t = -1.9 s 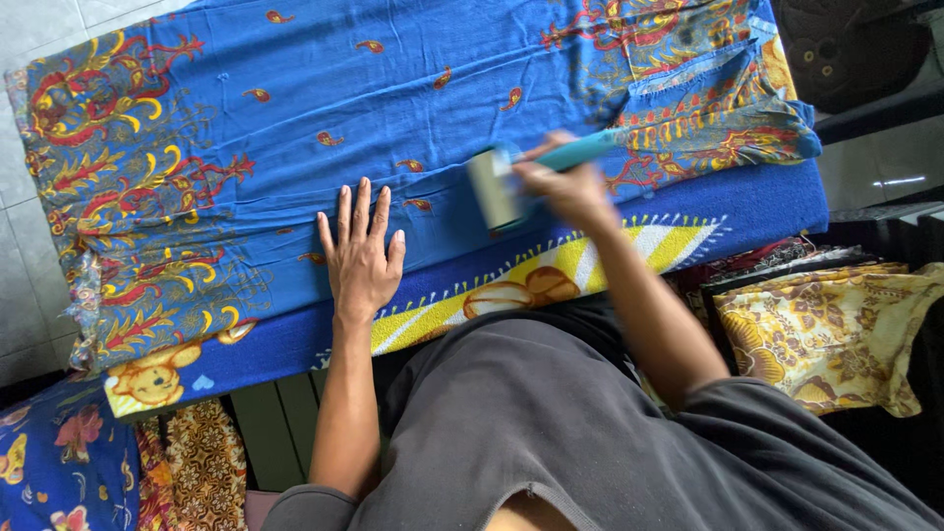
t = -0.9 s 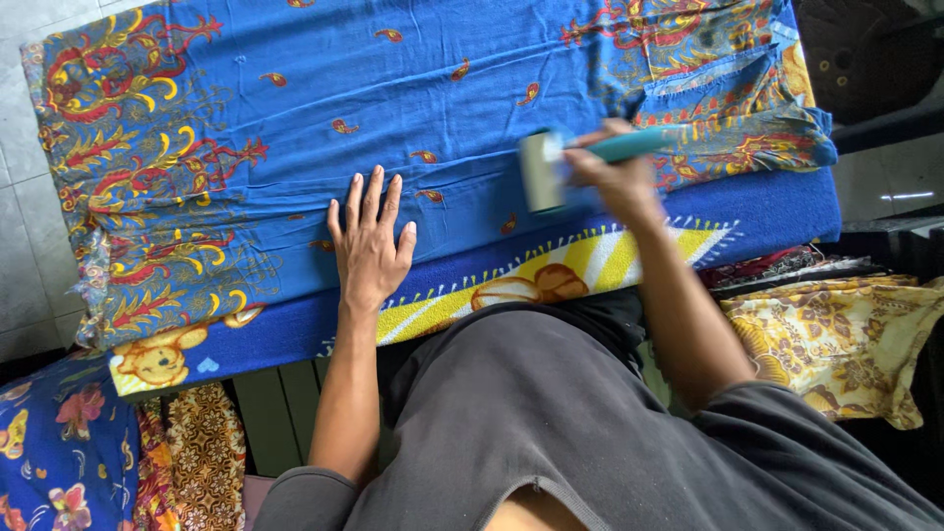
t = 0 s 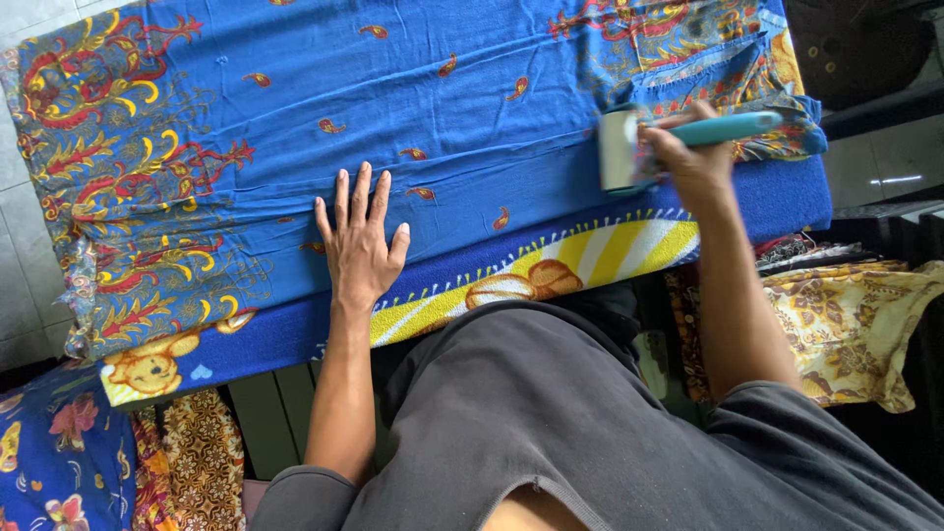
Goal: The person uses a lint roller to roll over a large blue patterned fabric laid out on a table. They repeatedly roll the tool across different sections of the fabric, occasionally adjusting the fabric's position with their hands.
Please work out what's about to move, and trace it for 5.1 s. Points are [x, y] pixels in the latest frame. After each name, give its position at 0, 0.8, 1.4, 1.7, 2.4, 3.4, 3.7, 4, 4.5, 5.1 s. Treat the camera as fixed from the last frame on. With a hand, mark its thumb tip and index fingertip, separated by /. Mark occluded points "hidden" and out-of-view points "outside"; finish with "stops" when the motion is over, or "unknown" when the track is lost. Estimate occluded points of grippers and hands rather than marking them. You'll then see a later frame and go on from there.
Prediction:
teal-handled lint roller: [671, 140] [675, 135] [467, 189] [537, 176] [518, 189] [585, 177] [447, 214] [600, 169] [561, 170] [641, 148]
right hand: [647, 127]/[663, 119] [649, 127]/[666, 120] [446, 188]/[462, 183] [520, 179]/[529, 171] [499, 191]/[512, 180] [567, 179]/[581, 167] [422, 222]/[441, 209] [585, 169]/[600, 159] [546, 169]/[561, 158] [619, 143]/[632, 135]

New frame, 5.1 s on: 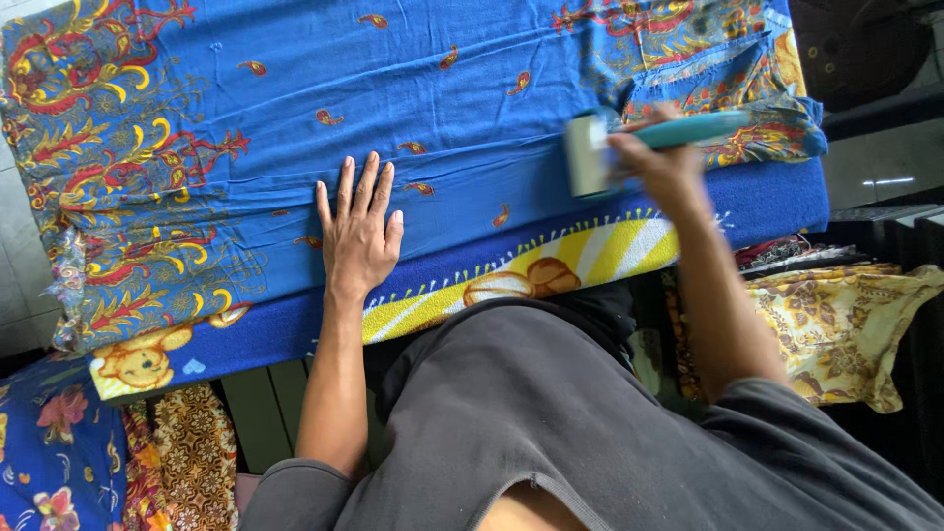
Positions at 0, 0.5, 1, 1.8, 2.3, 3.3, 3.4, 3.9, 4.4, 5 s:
teal-handled lint roller: [637, 145] [521, 159] [613, 149] [708, 138] [872, 112] [937, 111] [884, 111] [837, 125] stops
left hand: [398, 215]/[386, 164] [398, 215]/[386, 164] [396, 214]/[383, 164] [630, 156]/[650, 88] [637, 178]/[645, 98] [641, 184]/[638, 93] [644, 182]/[637, 90] [643, 182]/[637, 88] [645, 183]/[636, 87] [641, 192]/[638, 88]
right hand: [616, 139]/[629, 132] [503, 158]/[518, 142] [595, 145]/[601, 136] [689, 131]/[694, 124] [856, 96]/[861, 92] [910, 93]/[914, 92] [862, 94]/[865, 94] [833, 109]/[829, 113] [814, 113]/[814, 115] [828, 109]/[829, 108]

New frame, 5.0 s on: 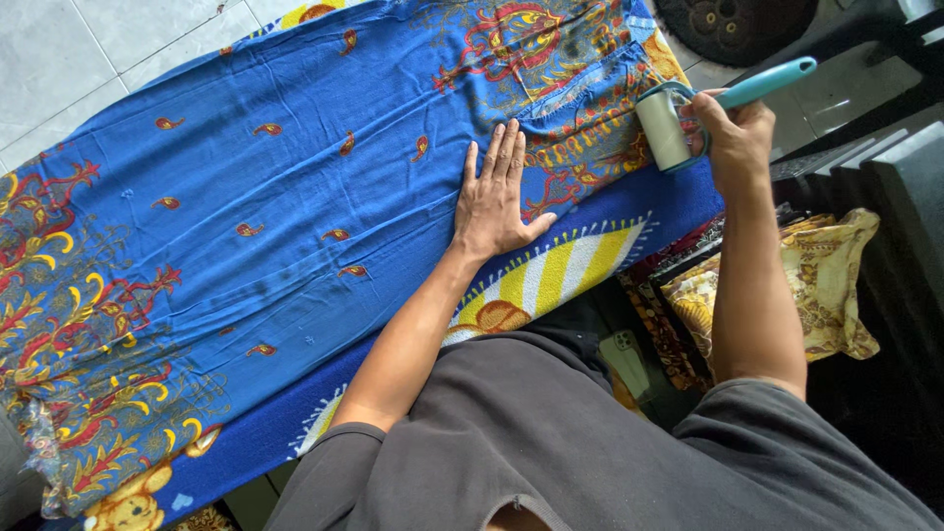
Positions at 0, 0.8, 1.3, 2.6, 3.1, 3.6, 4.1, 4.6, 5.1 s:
teal-handled lint roller: [708, 111] [772, 87] [601, 134] [695, 58] [604, 89] [650, 64] [645, 59] [583, 94] [728, 33]
right hand: [697, 99]/[699, 96] [755, 73]/[775, 69] [594, 117]/[598, 115] [679, 41]/[685, 39] [588, 79]/[594, 76] [635, 47]/[641, 42] [629, 47]/[638, 41] [572, 81]/[576, 80] [717, 20]/[730, 14]

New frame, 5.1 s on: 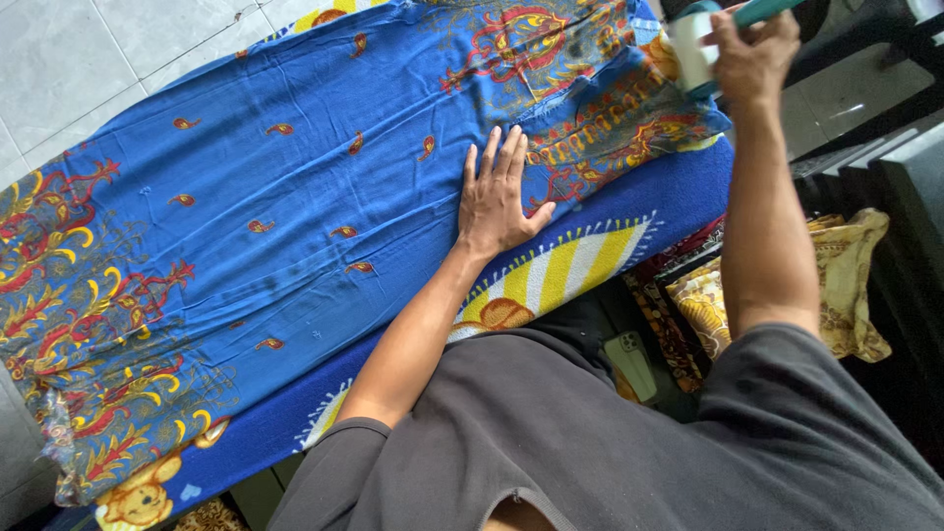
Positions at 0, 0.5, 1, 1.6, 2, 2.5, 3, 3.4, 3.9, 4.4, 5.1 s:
teal-handled lint roller: [733, 32] [595, 154] [688, 114] [709, 106] [679, 118] [704, 110] [640, 129] [687, 117] [588, 152] [787, 78] [658, 117]
right hand: [722, 19]/[736, 13] [588, 142]/[587, 144] [675, 102]/[676, 100] [695, 94]/[700, 93] [665, 109]/[664, 108] [688, 100]/[689, 102] [624, 123]/[627, 124] [670, 106]/[668, 108] [577, 146]/[574, 148] [763, 68]/[773, 65] [646, 105]/[649, 108]

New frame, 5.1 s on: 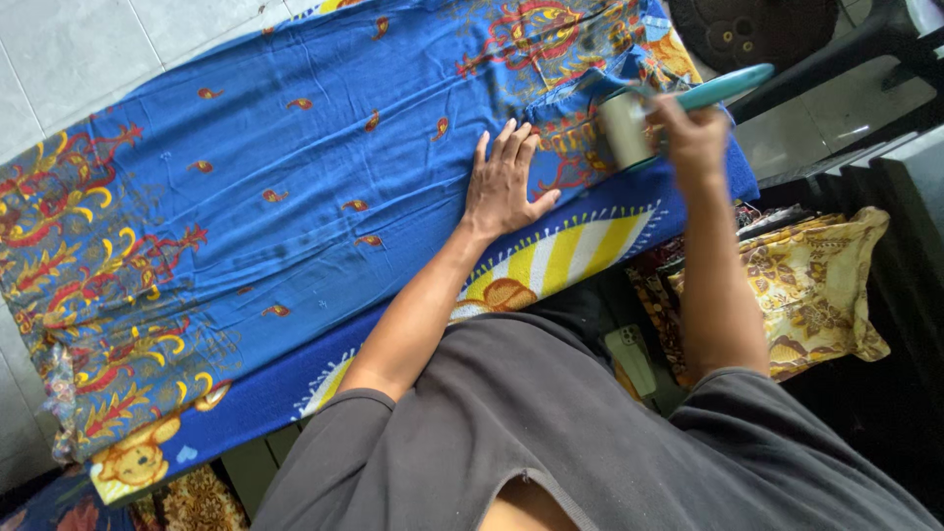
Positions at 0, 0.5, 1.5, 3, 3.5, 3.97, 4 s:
teal-handled lint roller: [670, 112] [595, 154] [616, 136] [788, 96] [427, 198] [552, 146] [568, 140]
left hand: [556, 196]/[533, 134] [501, 228]/[488, 178] [501, 234]/[481, 173] [503, 242]/[487, 186] [365, 278]/[328, 236] [363, 282]/[320, 234] [364, 282]/[320, 234]
right hand: [659, 100]/[661, 104] [579, 149]/[579, 153] [605, 126]/[604, 131] [789, 74]/[805, 86] [410, 197]/[417, 188] [531, 141]/[542, 135] [551, 133]/[562, 127]

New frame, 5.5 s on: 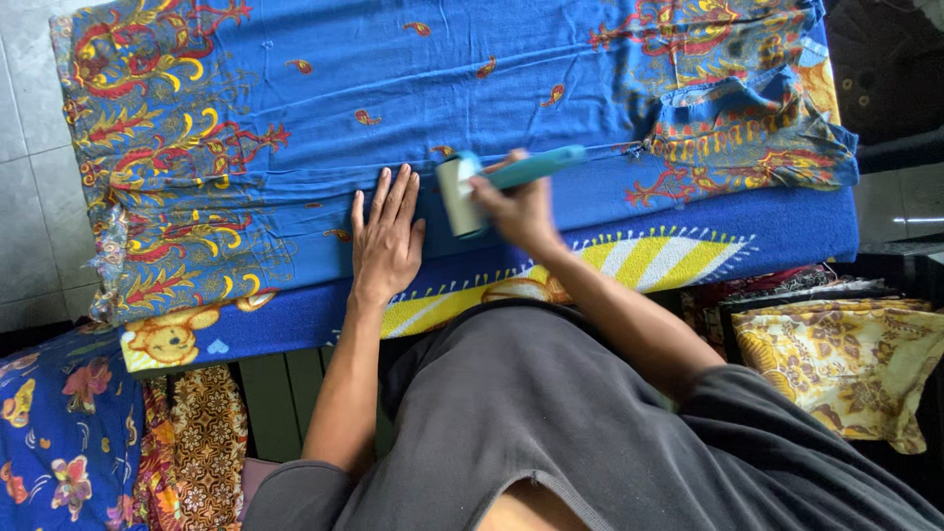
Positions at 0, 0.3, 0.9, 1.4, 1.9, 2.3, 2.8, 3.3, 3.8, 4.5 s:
teal-handled lint roller: [500, 183] [544, 178] [557, 180] [629, 181] [538, 195] [584, 192] [604, 184] [562, 186] [597, 179] [482, 214]
left hand: [420, 223]/[413, 175] [417, 222]/[410, 176] [420, 219]/[413, 174] [419, 217]/[414, 173] [434, 217]/[420, 171] [422, 213]/[419, 171] [421, 212]/[416, 169] [422, 214]/[417, 170] [428, 192]/[427, 156] [398, 37]/outside
right hand: [473, 182]/[488, 175] [519, 172]/[537, 165] [536, 180]/[552, 168] [613, 179]/[627, 171] [517, 197]/[536, 184] [565, 194]/[582, 183] [586, 184]/[603, 176] [541, 188]/[555, 175] [599, 162]/[588, 181] [506, 38]/[521, 19]

